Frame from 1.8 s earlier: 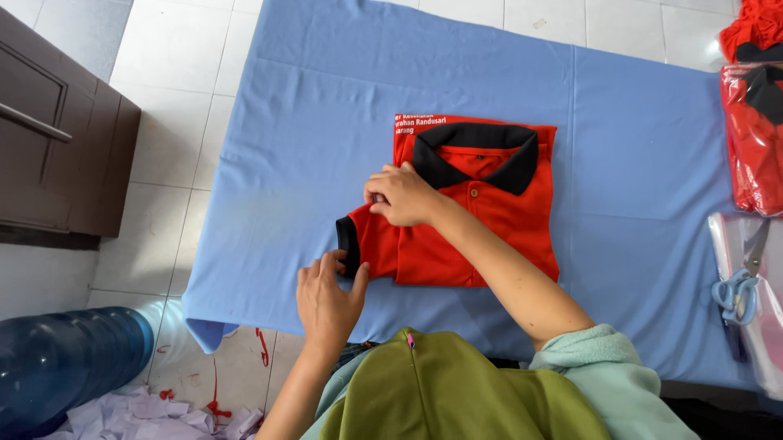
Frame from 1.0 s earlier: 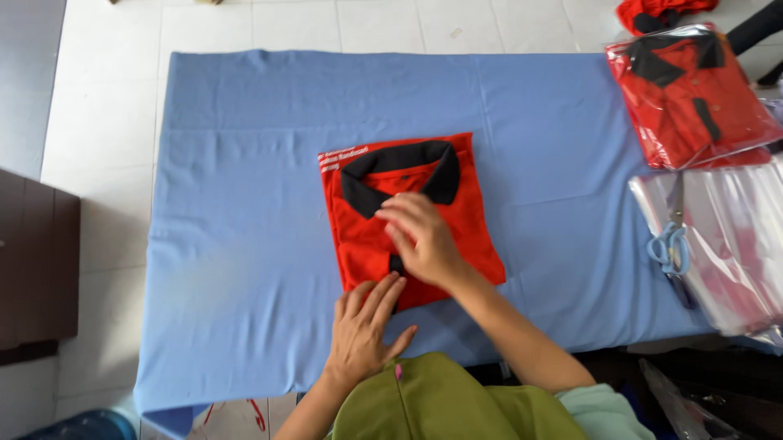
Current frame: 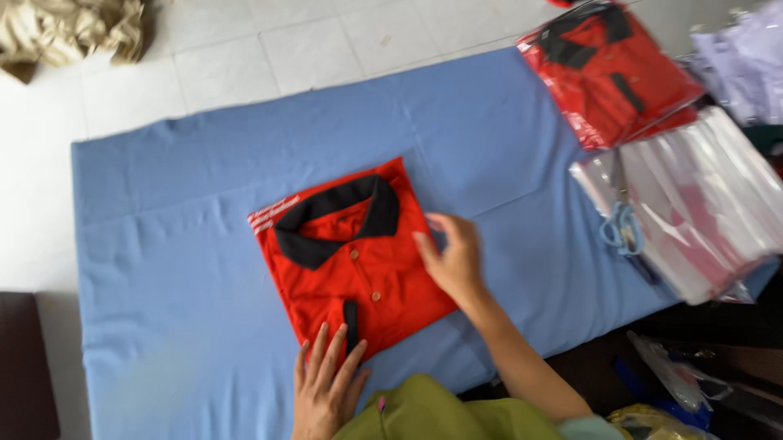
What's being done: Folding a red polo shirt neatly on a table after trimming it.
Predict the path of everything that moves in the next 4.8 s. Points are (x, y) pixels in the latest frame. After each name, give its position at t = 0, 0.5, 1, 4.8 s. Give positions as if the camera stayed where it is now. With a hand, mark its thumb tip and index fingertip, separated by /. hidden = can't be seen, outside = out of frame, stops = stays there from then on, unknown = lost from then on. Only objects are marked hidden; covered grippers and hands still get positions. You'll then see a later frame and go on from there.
red polo shirt with black collar: (352, 263) (346, 286) (353, 283) (353, 283)
left hand: (370, 375)/(366, 349) (347, 384)/(350, 380) (384, 352)/(360, 305) (156, 392)/(188, 333)
right hand: (415, 244)/(426, 229) (450, 295)/(470, 309) (377, 316)/(387, 265) (464, 320)/(443, 330)

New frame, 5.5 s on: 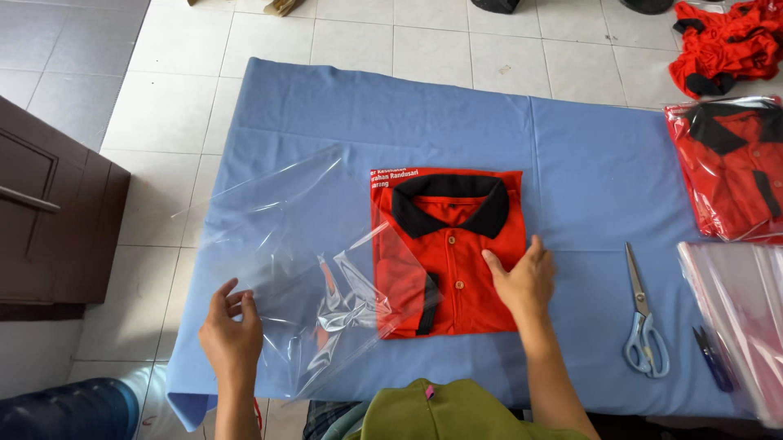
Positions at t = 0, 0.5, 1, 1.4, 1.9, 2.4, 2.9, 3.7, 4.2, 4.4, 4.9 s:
red polo shirt with black collar: (448, 251) (525, 289) (523, 285) (531, 285) (526, 276) (559, 276) (549, 336) (505, 337) (496, 350) (506, 337) (485, 308)
clear plastic bag: (306, 275) (305, 271) (308, 270) (308, 270) (308, 270) (310, 276) (379, 248) (393, 257) (401, 266) (406, 246) (473, 218)
left hand: (248, 303)/(239, 288) (236, 310)/(208, 292) (490, 304)/(451, 287) (505, 292)/(466, 273) (518, 310)/(498, 274) (351, 346)/(360, 337) (434, 299)/(452, 271) (442, 267)/(446, 256) (462, 289)/(474, 262) (461, 298)/(469, 255) (538, 377)/(567, 340)
right hand: (488, 257)/(537, 245) (570, 278)/(591, 267) (549, 265)/(575, 278) (552, 271)/(585, 249) (489, 300)/(560, 241) (550, 271)/(547, 265) (558, 338)/(533, 308) (494, 339)/(492, 306) (499, 344)/(483, 306) (496, 341)/(487, 309) (496, 336)/(508, 296)

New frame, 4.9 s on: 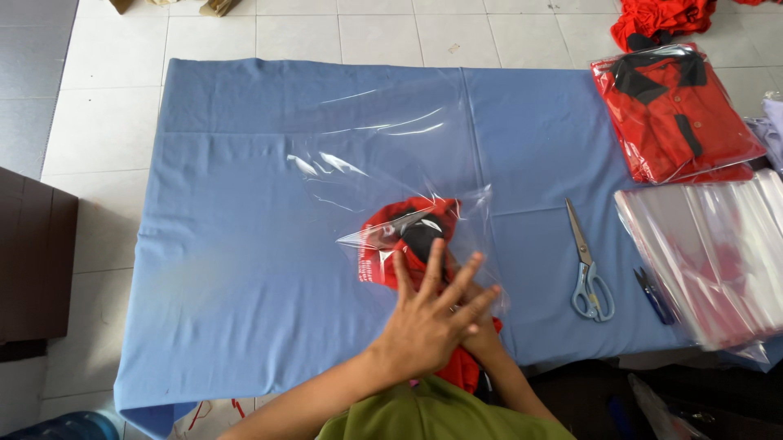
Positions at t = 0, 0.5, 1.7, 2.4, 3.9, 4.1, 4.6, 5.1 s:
red polo shirt with black collar: (431, 279) (463, 274) (481, 277) (513, 267) (456, 257) (451, 257) stops
clear plastic bag: (398, 189) (469, 207) (484, 216) (519, 253) (462, 260) (456, 260) stops
left hand: (478, 335)/(500, 295) (481, 283)/(447, 219) (517, 315)/(516, 248) (474, 308)/(460, 263) (369, 291)/(391, 277) (368, 289)/(387, 274) (381, 289)/(377, 270) (400, 293)/(387, 270)
right hand: (443, 303)/(453, 264) (480, 278)/(457, 266) (521, 285)/(485, 273) (530, 265)/(494, 252) (507, 250)/(501, 213) (463, 244)/(450, 218) (425, 249)/(436, 213) (420, 239)/(431, 194)

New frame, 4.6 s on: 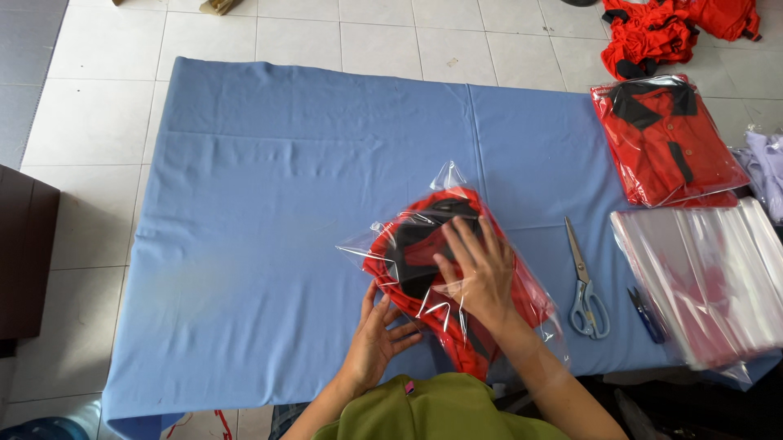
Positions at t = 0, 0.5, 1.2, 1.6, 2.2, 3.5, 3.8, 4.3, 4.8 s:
red polo shirt with black collar: (453, 271) (452, 270) (430, 250) (430, 245) (439, 225) stops
clear plastic bag: (456, 274) (456, 273) (432, 260) (432, 256) (442, 236) stops
left hand: (388, 304)/(382, 283) (403, 308)/(390, 283) (457, 384)/(467, 350) (467, 384)/(463, 337) (477, 365)/(470, 312) (471, 369)/(470, 320) (470, 371)/(468, 323) (475, 369)/(467, 334) (477, 370)/(468, 333)
right hand: (432, 264)/(444, 229) (424, 253)/(436, 208) (420, 243)/(453, 205) (418, 247)/(447, 207) (425, 229)/(446, 188) (433, 171)/(465, 156) (431, 181)/(463, 159) (381, 211)/(379, 170) (373, 230)/(389, 183)

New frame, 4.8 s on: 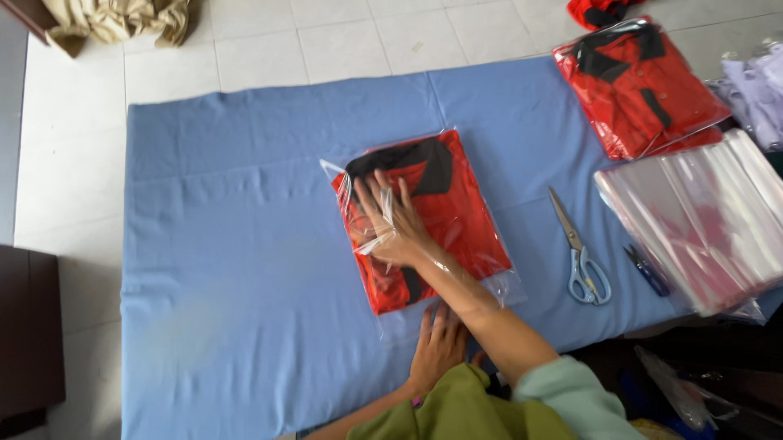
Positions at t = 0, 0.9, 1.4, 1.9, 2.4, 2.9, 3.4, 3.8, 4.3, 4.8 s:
left hand: (484, 356)/(468, 321) (483, 353)/(468, 317) (442, 363)/(455, 349) (434, 368)/(445, 359) (420, 264)/(408, 258) (511, 283)/(507, 229) (494, 274)/(504, 238) (497, 286)/(512, 254) (504, 294)/(506, 252) (324, 237)/(294, 224)
right hand: (352, 238)/(359, 188) (406, 273)/(408, 226) (424, 290)/(421, 253) (409, 265)/(400, 245) (428, 292)/(427, 262) (488, 249)/(472, 255) (479, 271)/(462, 262) (402, 188)/(415, 154) (397, 199)/(412, 153) (387, 261)/(375, 229)

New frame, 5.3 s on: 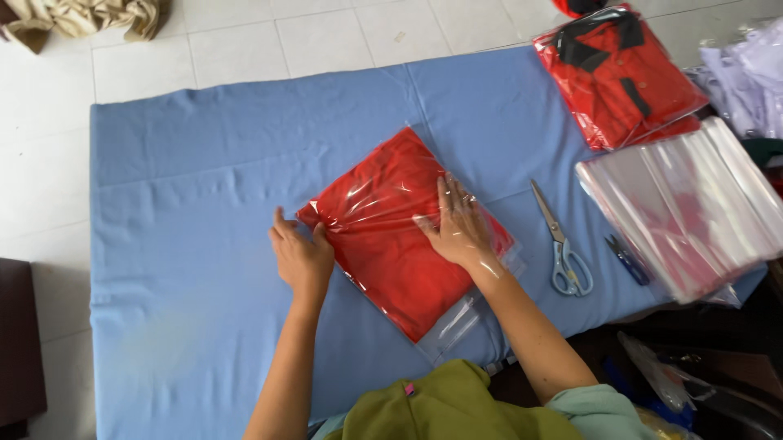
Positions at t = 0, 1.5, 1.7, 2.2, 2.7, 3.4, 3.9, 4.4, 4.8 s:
red polo shirt with black collar: (404, 232) (383, 224) (386, 227) (381, 226) (376, 215) (373, 224) (378, 224) (373, 225) (370, 225)
clear plastic bag: (412, 243) (390, 234) (398, 233) (387, 235) (373, 228) (382, 231) stops
left hand: (322, 235)/(283, 217) (481, 307)/(466, 257) (452, 319)/(454, 312) (453, 316)/(462, 312) (417, 310)/(418, 304) (295, 253)/(293, 237) (300, 253)/(300, 239) (304, 254)/(308, 241) (301, 254)/(307, 244)
right hand: (416, 231)/(442, 189) (496, 272)/(455, 281) (494, 290)/(477, 290) (402, 289)/(369, 267) (342, 262)/(342, 253) (320, 266)/(318, 249) (319, 249)/(323, 243) (316, 246)/(312, 245) (311, 252)/(306, 244)

